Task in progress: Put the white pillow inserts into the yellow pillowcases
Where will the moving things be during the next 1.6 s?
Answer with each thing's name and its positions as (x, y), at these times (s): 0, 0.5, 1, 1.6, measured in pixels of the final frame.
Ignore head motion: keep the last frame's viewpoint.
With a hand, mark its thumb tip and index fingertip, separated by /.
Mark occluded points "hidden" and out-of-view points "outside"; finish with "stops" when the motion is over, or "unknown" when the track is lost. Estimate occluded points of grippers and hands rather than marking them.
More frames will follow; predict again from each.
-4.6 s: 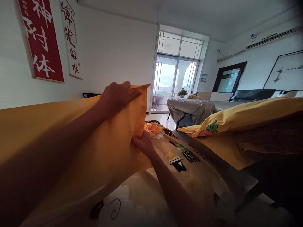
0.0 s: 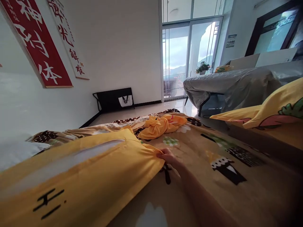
yellow pillowcase with white insert: (78, 180) (96, 175) (103, 178) (101, 166)
right hand: (155, 155)/(159, 157) (163, 160)/(163, 160) (163, 158)/(163, 159) (148, 154)/(145, 146)

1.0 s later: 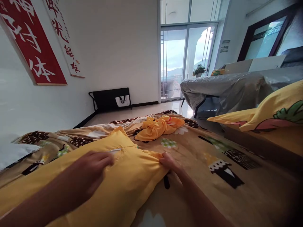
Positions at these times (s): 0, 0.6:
yellow pillowcase with white insert: (97, 183) (96, 171)
left hand: (105, 165)/(114, 166) (151, 189)/(150, 169)
right hand: (161, 160)/(161, 162) (146, 158)/(143, 148)

